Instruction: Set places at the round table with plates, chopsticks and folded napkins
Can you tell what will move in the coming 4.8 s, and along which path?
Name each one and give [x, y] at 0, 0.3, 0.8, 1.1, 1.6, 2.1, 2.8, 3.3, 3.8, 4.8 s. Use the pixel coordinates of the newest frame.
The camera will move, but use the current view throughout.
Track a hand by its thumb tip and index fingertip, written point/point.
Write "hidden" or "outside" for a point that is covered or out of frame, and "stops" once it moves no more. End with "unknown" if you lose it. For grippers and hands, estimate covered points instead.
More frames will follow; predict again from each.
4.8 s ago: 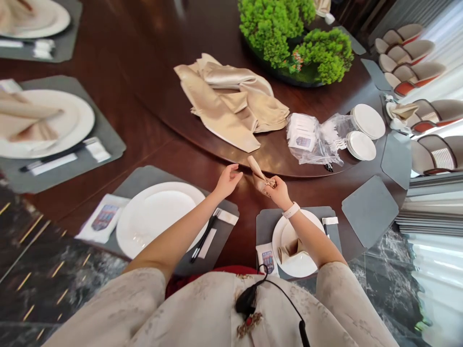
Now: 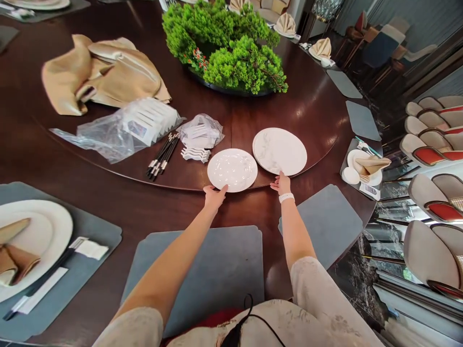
small white plate: hidden [228, 178] [109, 288] outside outside [182, 288] [197, 273] stops
large white plate: [280, 151] [284, 161] [242, 258] [193, 297] [199, 276] stops
small white plate: hidden hidden [232, 169] [232, 169] [232, 169] [232, 169] [232, 169] [232, 169] [233, 169] [274, 262]
large white plate: hidden hidden [276, 152] [276, 152] [276, 152] [276, 152] [276, 152] [276, 152] [280, 151] [327, 231]
right hand: [280, 170]/[276, 176] [295, 182]/[297, 177] [274, 282]/[277, 269] [232, 301]/[237, 289] [233, 275]/[235, 268] [216, 288]/[218, 286] [219, 293]/[225, 281] [281, 198]/[279, 205] [289, 166]/[292, 170] [342, 244]/[338, 242]

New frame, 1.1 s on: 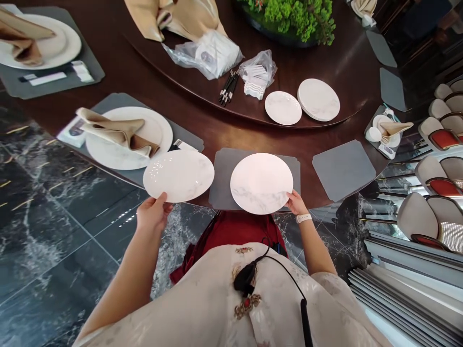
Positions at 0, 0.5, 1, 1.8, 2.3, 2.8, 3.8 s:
small white plate: [179, 175] [197, 178] [253, 179] stops
small white plate: [283, 108] [283, 108] [283, 108] [283, 108] [283, 108] [283, 108] [316, 169]
large white plate: [319, 99] [319, 99] [319, 99] [319, 99] [319, 99] [319, 101] [348, 170]
left hand: [165, 187]/[173, 197] [185, 192]/[181, 197] [241, 181]/[235, 185] [236, 180]/[238, 177] [265, 156]/[252, 145] [281, 124]/[266, 124] [299, 179]/[296, 180]
right hand: [284, 192]/[285, 189] [280, 184]/[279, 181] [268, 190]/[270, 188] [268, 195]/[271, 190] [320, 135]/[316, 142] [324, 117]/[324, 122] [357, 181]/[353, 181]

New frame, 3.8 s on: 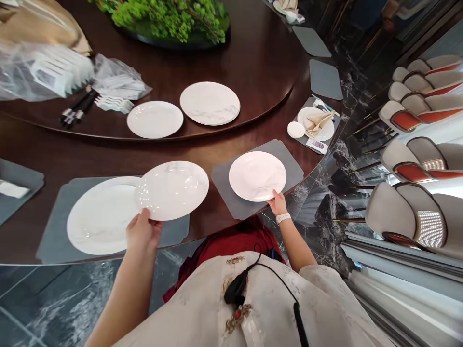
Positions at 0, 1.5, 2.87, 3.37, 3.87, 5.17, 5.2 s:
small white plate: [172, 190] [254, 174] [259, 171] stops
left hand: [153, 207]/[151, 209] [241, 169]/[239, 165] [193, 149]/[191, 147] [120, 105]/[118, 104] unknown
right hand: [272, 188]/[272, 188] [268, 191]/[272, 191] [290, 178]/[292, 180] [272, 179]/[274, 184] [216, 152]/[223, 157] [193, 185]/[190, 184] [193, 185]/[190, 184]

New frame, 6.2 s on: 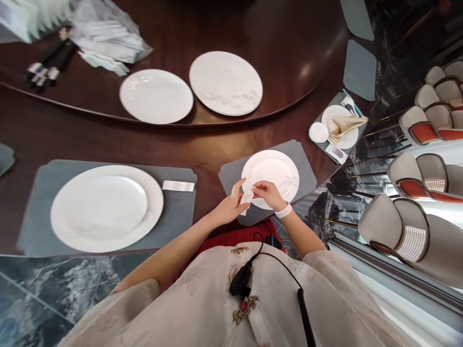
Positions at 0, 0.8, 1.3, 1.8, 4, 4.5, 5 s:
white chopstick rest: [247, 191] [297, 153] stops
pair of black chopsticks: hidden hidden hidden [48, 53] [171, 197] [164, 206] [166, 209]
pair of black chopsticks: hidden hidden hidden [59, 59] [206, 174] stops
left hand: [250, 204]/[244, 180] [270, 199]/[262, 192] [161, 139]/[161, 138] [58, 84]/[40, 74] [170, 221]/[174, 221] [168, 222]/[168, 220] [169, 230]/[167, 226]
right hand: [251, 189]/[253, 188] [299, 151]/[301, 152] unknown

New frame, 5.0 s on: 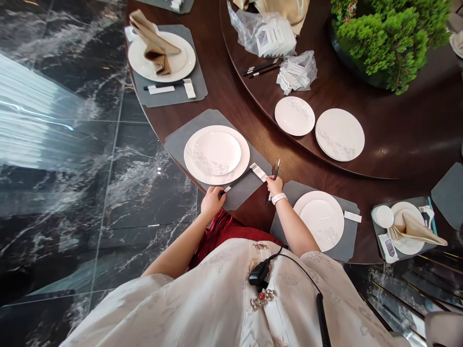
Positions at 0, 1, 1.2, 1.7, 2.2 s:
pair of black chopsticks: [275, 177] [389, 249] [387, 252] [377, 251] [374, 255]
left hand: [224, 194]/[224, 190] [225, 201]/[220, 196] [233, 205]/[229, 200] [243, 211]/[239, 208] [242, 210]/[238, 204]
right hand: [265, 177]/[268, 178] [337, 232]/[335, 233] [341, 240]/[340, 237] [336, 240]/[338, 234] [329, 249]/[332, 246]

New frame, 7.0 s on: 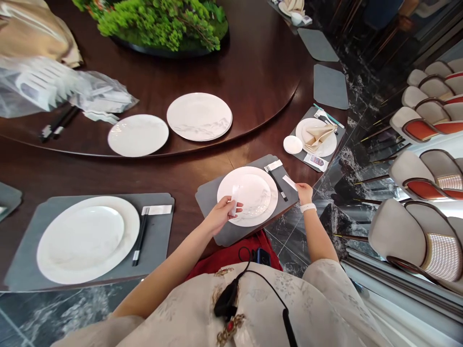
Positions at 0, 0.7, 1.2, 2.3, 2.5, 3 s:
slim white paper packet: [234, 200] [226, 215] [180, 223] [152, 245] [146, 245] [129, 250]
left hand: [241, 199]/[235, 202] [230, 216]/[227, 219] [179, 231]/[183, 226] [30, 277]/[47, 270] [25, 282]/[42, 273] outside
right hand: [295, 183]/[295, 186] [288, 185]/[290, 185] [179, 226]/[187, 221] [155, 245]/[157, 244] [151, 243]/[153, 244] [134, 244]/[147, 247]

